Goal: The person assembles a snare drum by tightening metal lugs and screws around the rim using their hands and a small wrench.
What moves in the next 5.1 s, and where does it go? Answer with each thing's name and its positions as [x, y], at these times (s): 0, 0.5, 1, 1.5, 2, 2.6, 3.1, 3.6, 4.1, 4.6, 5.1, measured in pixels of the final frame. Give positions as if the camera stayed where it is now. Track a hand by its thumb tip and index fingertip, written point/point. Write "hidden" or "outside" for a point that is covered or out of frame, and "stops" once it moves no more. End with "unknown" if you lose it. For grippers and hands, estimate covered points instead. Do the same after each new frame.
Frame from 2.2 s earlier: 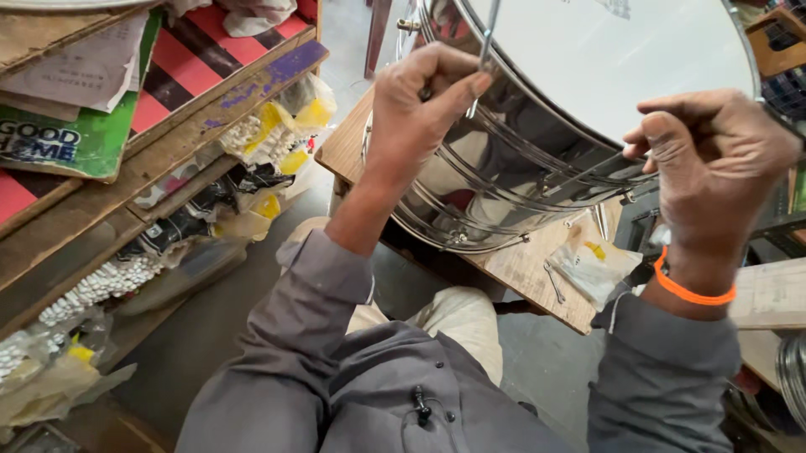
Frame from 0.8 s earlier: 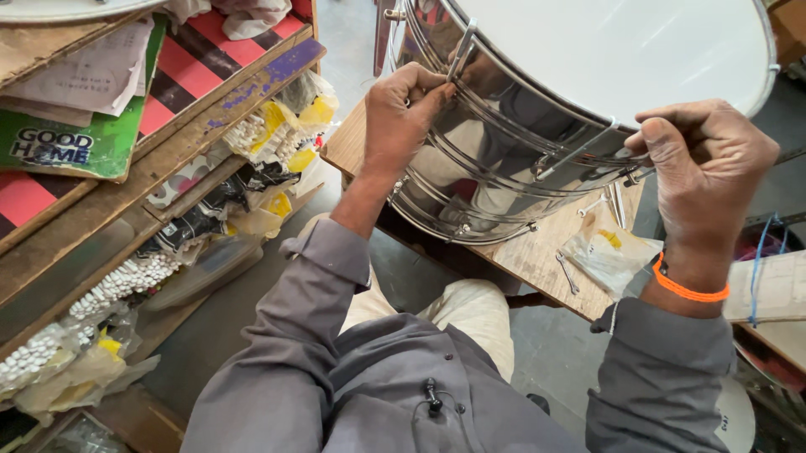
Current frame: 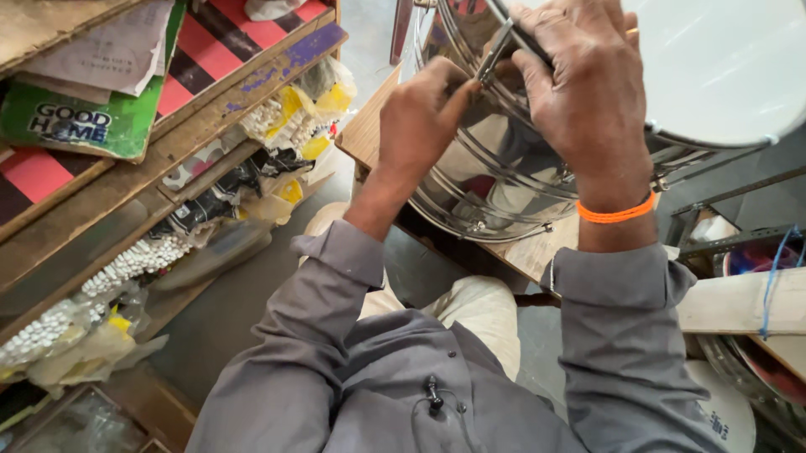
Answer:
metal hooked tension rod: [495, 53] [485, 50] [475, 61] [469, 64] [471, 67] [473, 61] [467, 69] [471, 77] [475, 74] [468, 76] [468, 75]
left hand: [461, 85]/[451, 87] [386, 153]/[391, 148] [415, 135]/[425, 129] [435, 122]/[434, 110] [451, 116]/[443, 110] [448, 119]/[444, 102] [449, 121]/[440, 98] [454, 125]/[444, 109] [452, 129]/[448, 109] stops
right hand: [522, 64]/[518, 20] [530, 47]/[521, 10] [506, 34]/[504, 14] [506, 44]/[500, 15] [506, 49]/[499, 11] [507, 47]/[503, 13] [503, 52]/[497, 13] [506, 60]/[496, 23] [511, 58]/[499, 23] [509, 64]/[499, 28] [500, 63]/[495, 25]

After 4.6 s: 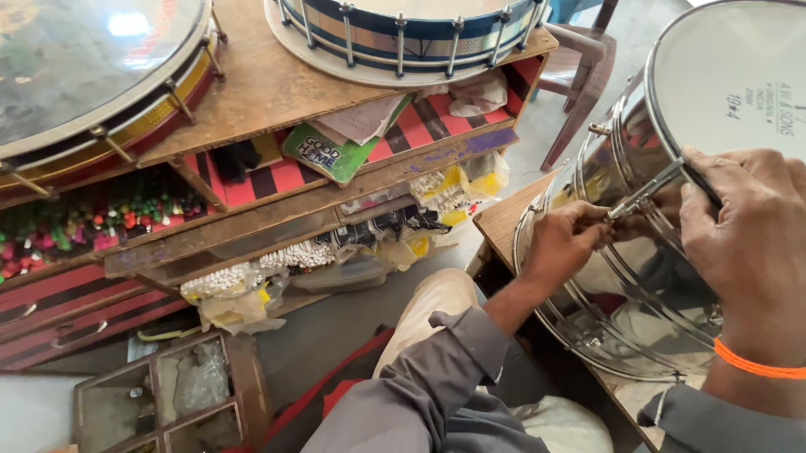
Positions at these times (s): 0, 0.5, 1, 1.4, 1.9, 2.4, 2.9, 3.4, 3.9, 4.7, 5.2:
right hand: [696, 193]/[694, 164] [688, 190]/[692, 162] [689, 191]/[695, 162] [692, 189]/[696, 157] [696, 188]/[700, 153] [692, 185]/[694, 148] [692, 183]/[696, 147] [688, 191]/[696, 148] [674, 196]/[703, 145] [679, 189]/[689, 153] [680, 187]/[689, 151]

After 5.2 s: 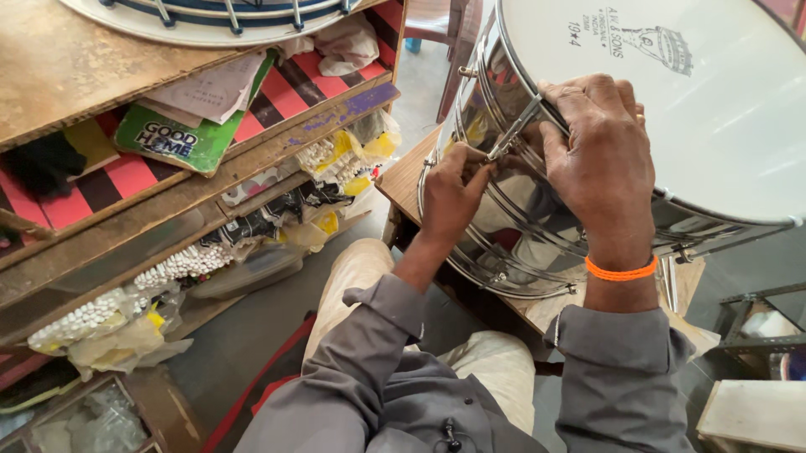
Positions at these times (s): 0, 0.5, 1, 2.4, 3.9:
large chrome drum with white head: [598, 126] [598, 126] [598, 126] [604, 146] [631, 162]
metal hooked tension rod: [515, 128] [516, 129] [516, 130] [488, 127] hidden
left hand: [491, 166]/[482, 156] [491, 167]/[481, 159] [491, 165]/[480, 159] [497, 170]/[490, 162] [708, 239]/[701, 217]
right hand: [545, 128]/[546, 91] [545, 131]/[545, 90] [545, 131]/[547, 93] [498, 301]/[573, 284] [538, 335]/[539, 331]

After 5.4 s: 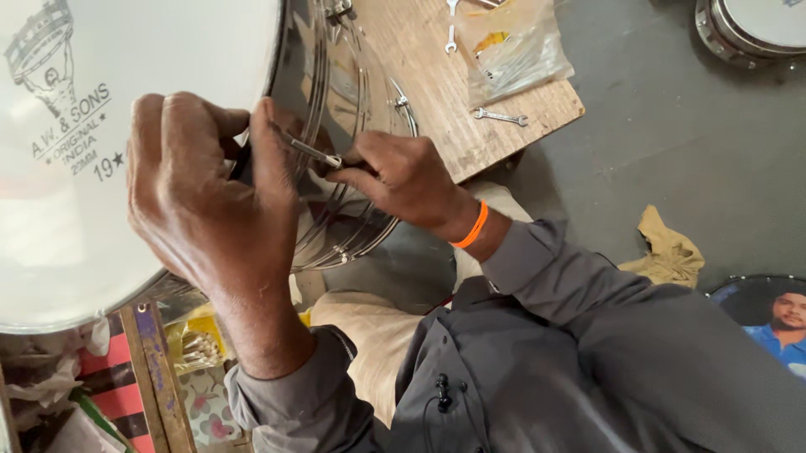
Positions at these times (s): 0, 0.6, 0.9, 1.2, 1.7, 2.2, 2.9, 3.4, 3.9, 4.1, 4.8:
large chrome drum with white head: [164, 138] [151, 149] [107, 128] [68, 143] outside [17, 374] stops
metal hooked tension rod: [306, 150] [284, 168] [265, 164] [250, 193] [222, 244] [190, 302] stops
metal hooked tension rod: hidden hidden hidden hidden [486, 43] [436, 211] [387, 245] [394, 226] [398, 232] [402, 234] [385, 231]
clear plastic bag of hardware: [514, 53] [514, 53] [516, 48] [532, 42] [476, 85] [464, 110] stops
left hand: [253, 115]/[238, 152] [237, 126]/[222, 166] [237, 130]/[225, 172] [249, 144]/[238, 169] [247, 156]/[226, 171] [425, 272]/[401, 256] [390, 292]/[375, 285] [399, 296]/[383, 289] [411, 301]/[399, 295] [409, 302]/[400, 295] [408, 295]/[396, 292]
right hand: [333, 179]/[359, 162] [448, 60]/[452, 58] [493, 74]/[483, 72] [493, 86]/[493, 88] [476, 48]/[479, 42] [456, 159]/[447, 161] [392, 221]/[393, 217] [403, 231]/[399, 223] [410, 220]/[413, 215] [415, 230]/[412, 220] [406, 223]/[408, 218]

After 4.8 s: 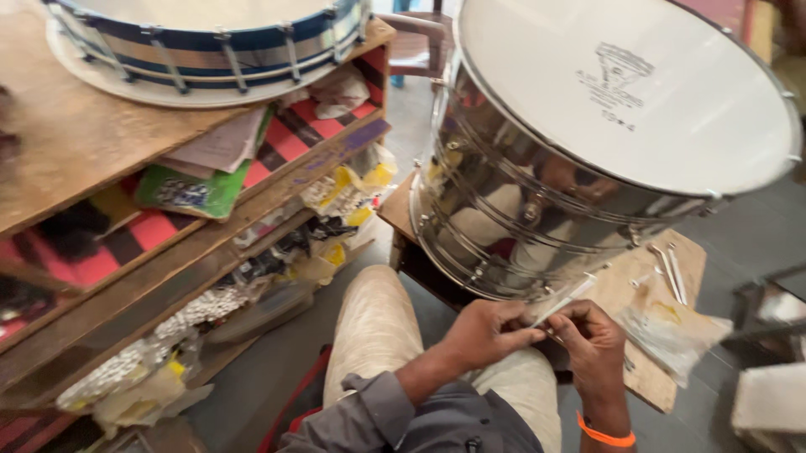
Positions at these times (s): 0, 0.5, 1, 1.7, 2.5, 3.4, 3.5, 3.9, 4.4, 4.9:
metal hooked tension rod: [562, 302] [577, 319] [578, 321] [567, 315] [562, 322] [570, 314] [570, 311] [573, 310] [572, 310] [578, 314]
right hand: [557, 317]/[558, 316] [546, 329]/[545, 320] [547, 328]/[547, 321] [542, 324]/[549, 330] [530, 329]/[537, 323] [540, 322]/[546, 312] [540, 321]/[544, 315] [544, 315]/[548, 309] [546, 317]/[546, 308] [550, 320]/[549, 303]

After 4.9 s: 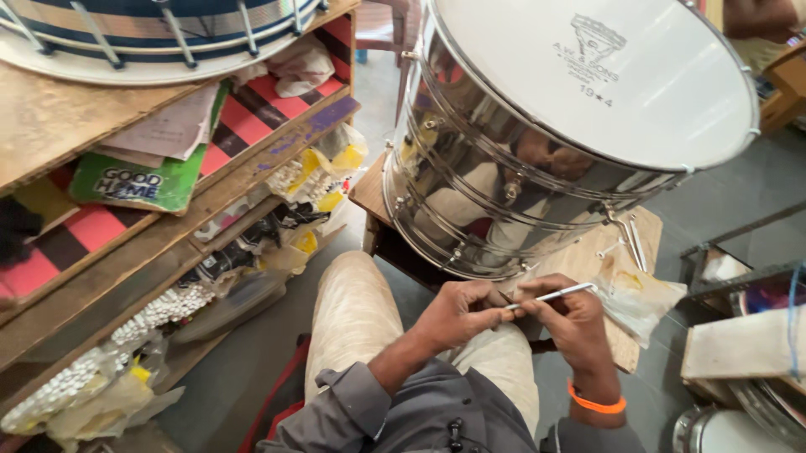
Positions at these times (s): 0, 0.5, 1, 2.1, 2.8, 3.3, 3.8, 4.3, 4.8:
metal hooked tension rod: [554, 296] [555, 295] [556, 297] [542, 284] [549, 290] [540, 286] [545, 288] [526, 279] [570, 195]
left hand: [509, 316]/[505, 311] [510, 315]/[504, 310] [508, 318]/[504, 314] [504, 317]/[499, 317] [499, 320]/[492, 322] [497, 316]/[493, 315] [497, 314]/[494, 314] [491, 311]/[489, 312] [466, 307]/[471, 303]
right hand: [527, 302]/[526, 286] [528, 302]/[527, 282] [531, 305]/[530, 281] [531, 304]/[534, 279] [527, 295]/[529, 285] [522, 295]/[524, 285] [525, 291]/[526, 270] [523, 282]/[521, 277] [548, 198]/[561, 196]

